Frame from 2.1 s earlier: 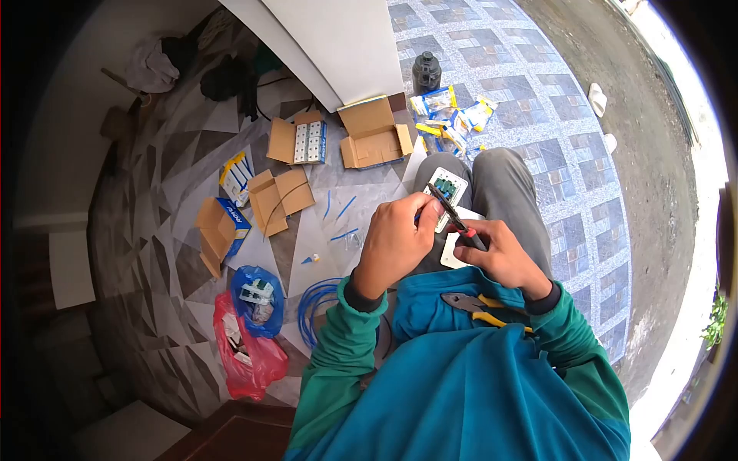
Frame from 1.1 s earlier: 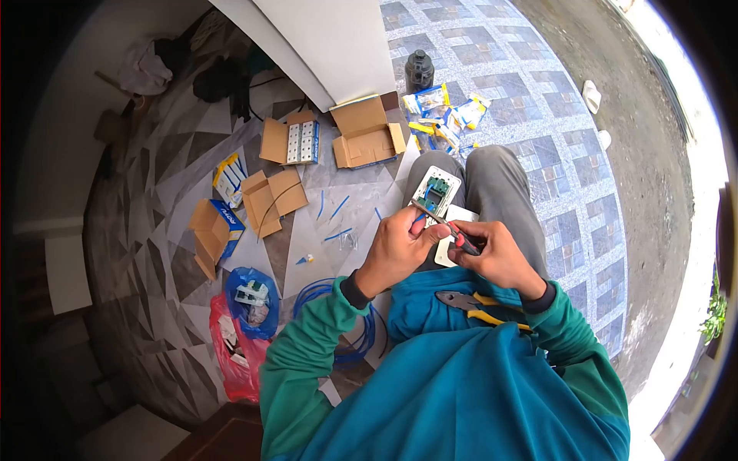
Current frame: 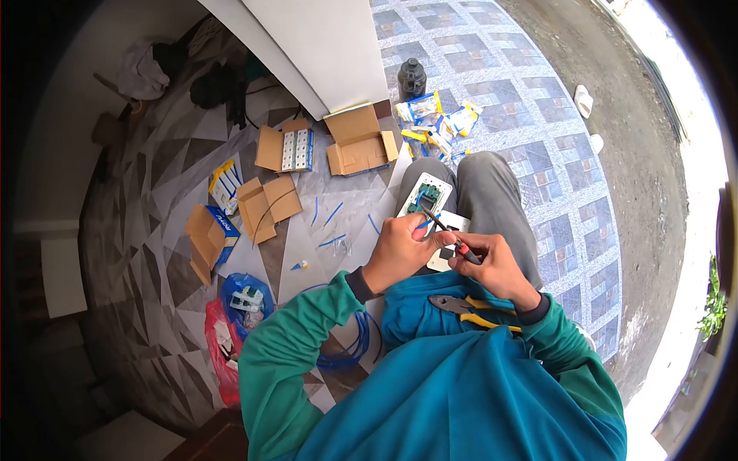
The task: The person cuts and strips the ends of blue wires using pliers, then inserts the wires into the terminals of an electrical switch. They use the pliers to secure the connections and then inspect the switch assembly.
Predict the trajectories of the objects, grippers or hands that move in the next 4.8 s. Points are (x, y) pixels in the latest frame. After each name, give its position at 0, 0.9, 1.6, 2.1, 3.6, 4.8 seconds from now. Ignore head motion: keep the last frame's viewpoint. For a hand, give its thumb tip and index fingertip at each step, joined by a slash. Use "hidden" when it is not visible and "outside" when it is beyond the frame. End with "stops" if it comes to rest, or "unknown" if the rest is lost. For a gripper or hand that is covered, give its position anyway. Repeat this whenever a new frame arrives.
red and black wire stripper: (452, 237) (453, 237) (466, 221) (476, 215) (515, 256) (489, 251)
short blue wire piece: (421, 226) (422, 224) (411, 216) (423, 221) (446, 256) (452, 270)
left hand: (452, 239)/(435, 230) (454, 238)/(435, 229) (449, 228)/(413, 236) (421, 220)/(433, 234) (450, 260)/(460, 250) (454, 274)/(463, 261)
right hand: (454, 264)/(445, 242) (453, 264)/(452, 256) (459, 249)/(453, 235) (465, 244)/(460, 220) (531, 278)/(484, 279) (475, 290)/(472, 249)

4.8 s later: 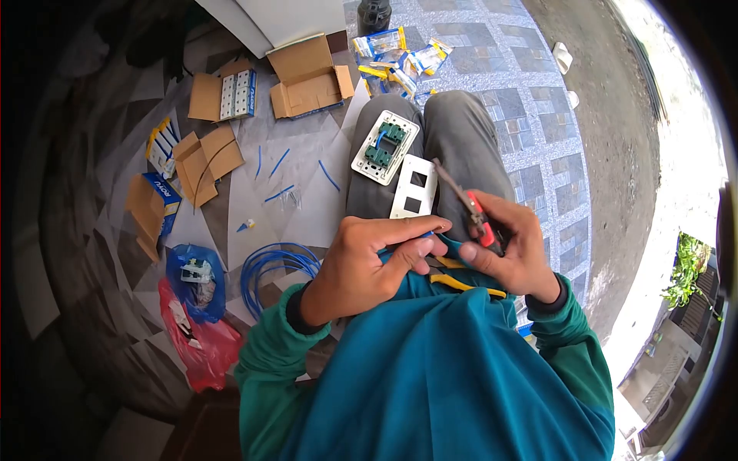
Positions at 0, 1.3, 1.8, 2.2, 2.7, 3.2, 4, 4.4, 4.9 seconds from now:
red and black wire stripper: (473, 210) (480, 186) stops
short blue wire piece: (429, 235) (439, 236) (446, 233) (446, 251) (441, 276) (441, 271) (443, 256) (442, 258) (438, 262)
left hand: (433, 242)/(443, 223) (429, 230)/(439, 224) (402, 243)/(418, 226) (418, 273)/(414, 245) (412, 277)/(413, 250) (411, 275)/(413, 252) (415, 275)/(415, 272) (417, 274)/(414, 278) (418, 271)/(412, 269)
right hand: (459, 261)/(452, 207) (441, 249)/(442, 242) (454, 235)/(449, 225) (442, 252)/(441, 245) (433, 274)/(425, 267) (434, 273)/(424, 264) (438, 261)/(433, 258) (435, 262)/(431, 260) (434, 261)/(425, 266)

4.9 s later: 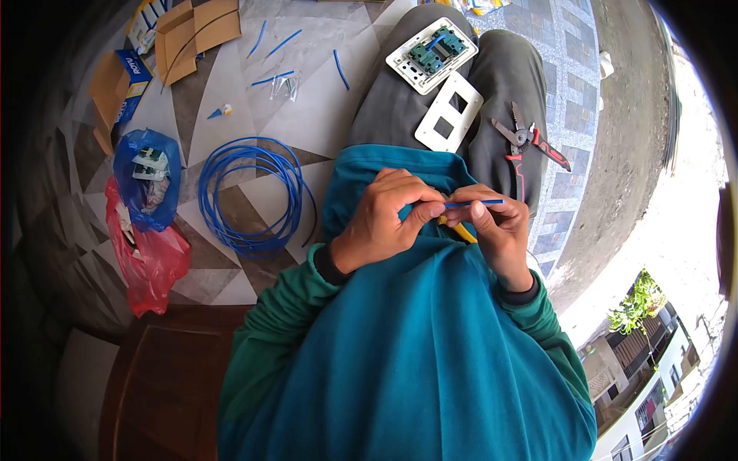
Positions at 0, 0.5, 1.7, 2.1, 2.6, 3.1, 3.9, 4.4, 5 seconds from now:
short blue wire piece: (473, 204) (475, 202) (477, 184) (473, 188) (473, 194) (461, 199) (485, 190) (488, 212) (493, 195)
left hand: (445, 207)/(435, 203) (445, 219)/(436, 204) (427, 215)/(429, 193) (432, 210)/(429, 203) (428, 209)/(428, 195) (418, 214)/(427, 193) (441, 223)/(444, 195) (445, 213)/(440, 208) (450, 211)/(454, 199)
right hand: (471, 202)/(454, 204) (458, 208)/(453, 204) (465, 188)/(455, 196) (462, 191)/(454, 200) (458, 194)/(459, 194) (452, 203)/(455, 203) (488, 189)/(478, 192) (480, 212)/(480, 207) (496, 193)/(485, 195)

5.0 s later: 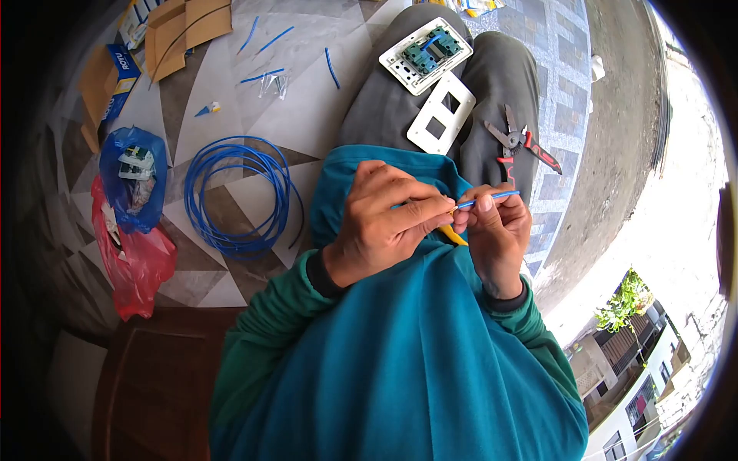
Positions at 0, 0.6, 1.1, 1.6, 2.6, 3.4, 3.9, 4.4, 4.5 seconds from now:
short blue wire piece: (487, 198) (482, 205) (463, 213) (451, 216) (472, 204) (471, 206) (463, 198) (468, 194) (468, 194)
left hand: (443, 213)/(447, 202) (443, 217)/(439, 211) (415, 208)/(422, 182) (413, 211)/(419, 186) (425, 213)/(422, 211) (425, 218)/(419, 213) (424, 209)/(416, 209) (426, 209)/(427, 206) (427, 210)/(426, 206)
right hand: (490, 196)/(479, 198) (477, 204)/(472, 207) (444, 203)/(450, 198) (435, 213)/(434, 203) (454, 205)/(447, 206) (449, 209)/(442, 210) (451, 204)/(439, 204) (461, 196)/(452, 196) (460, 196)/(450, 195)

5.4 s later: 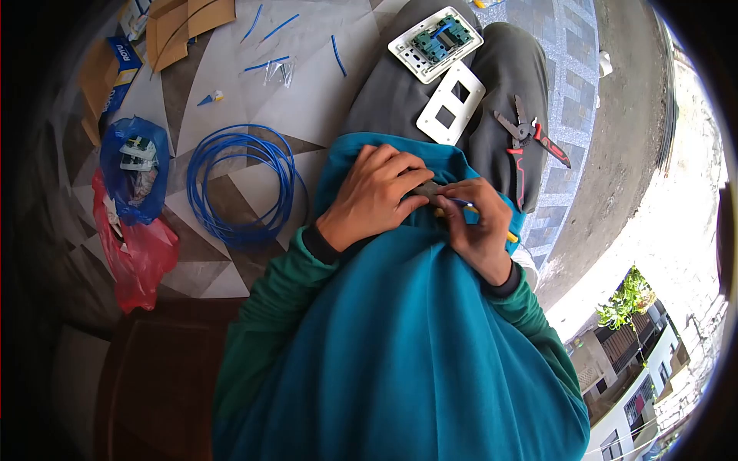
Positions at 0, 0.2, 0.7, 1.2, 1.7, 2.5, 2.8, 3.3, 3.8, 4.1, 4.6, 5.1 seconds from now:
short blue wire piece: (460, 202) (460, 202) (478, 180) (477, 188) (491, 188) (489, 198) (486, 205) (485, 200) (454, 191) (451, 190) (445, 192) (478, 188)
left hand: (417, 201)/(429, 177) (417, 201)/(428, 178) (434, 202)/(436, 191) (434, 208)/(436, 202) (444, 211)/(445, 190) (444, 205)/(447, 196) (442, 212)/(447, 205) (445, 206)/(445, 198) (420, 204)/(429, 175) (420, 209)/(426, 181) (419, 208)/(426, 181) (437, 208)/(434, 191)
right hand: (442, 197)/(449, 195) (452, 202)/(459, 200) (468, 183)/(468, 185) (464, 194)/(466, 188) (479, 191)/(474, 187) (476, 202)/(470, 199) (473, 208)/(466, 204) (468, 201)/(465, 199) (437, 193)/(442, 186) (441, 195)/(443, 190) (433, 194)/(436, 187) (469, 188)/(463, 191)

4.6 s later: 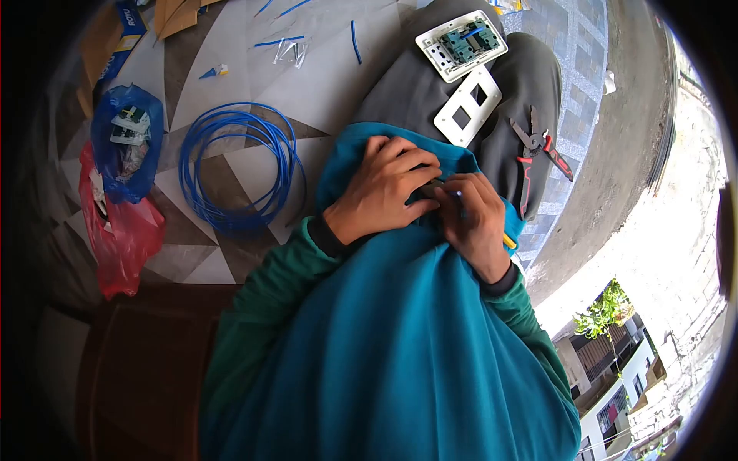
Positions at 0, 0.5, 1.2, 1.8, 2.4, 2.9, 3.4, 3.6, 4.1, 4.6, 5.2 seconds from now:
red and black wire stripper: (534, 143) (534, 143) (534, 143) (534, 143) (534, 143) (534, 143) (567, 170) (565, 168) (557, 164) (552, 165) (542, 161)
short blue wire piece: (455, 194) (495, 194) (496, 198) (492, 191) (458, 195) (471, 148) (508, 112) (522, 113) (569, 123) (563, 131) (562, 129)
left hand: (426, 206)/(437, 180) (451, 209)/(451, 193) (461, 212)/(459, 202) (436, 191)/(443, 164) (446, 197)/(454, 175) (475, 161)/(475, 141) (507, 126)/(509, 106) (524, 123)/(521, 106) (568, 127)/(562, 117) (564, 133)/(555, 124) (561, 132)/(552, 123)
right hand: (443, 194)/(448, 188) (487, 194)/(479, 195) (502, 198)/(485, 199) (471, 184)/(478, 186) (441, 200)/(454, 196) (504, 181)/(565, 144) (538, 188)/(576, 157) (553, 200)/(562, 155) (549, 211)/(534, 163) (540, 210)/(535, 190) (533, 205)/(526, 155)

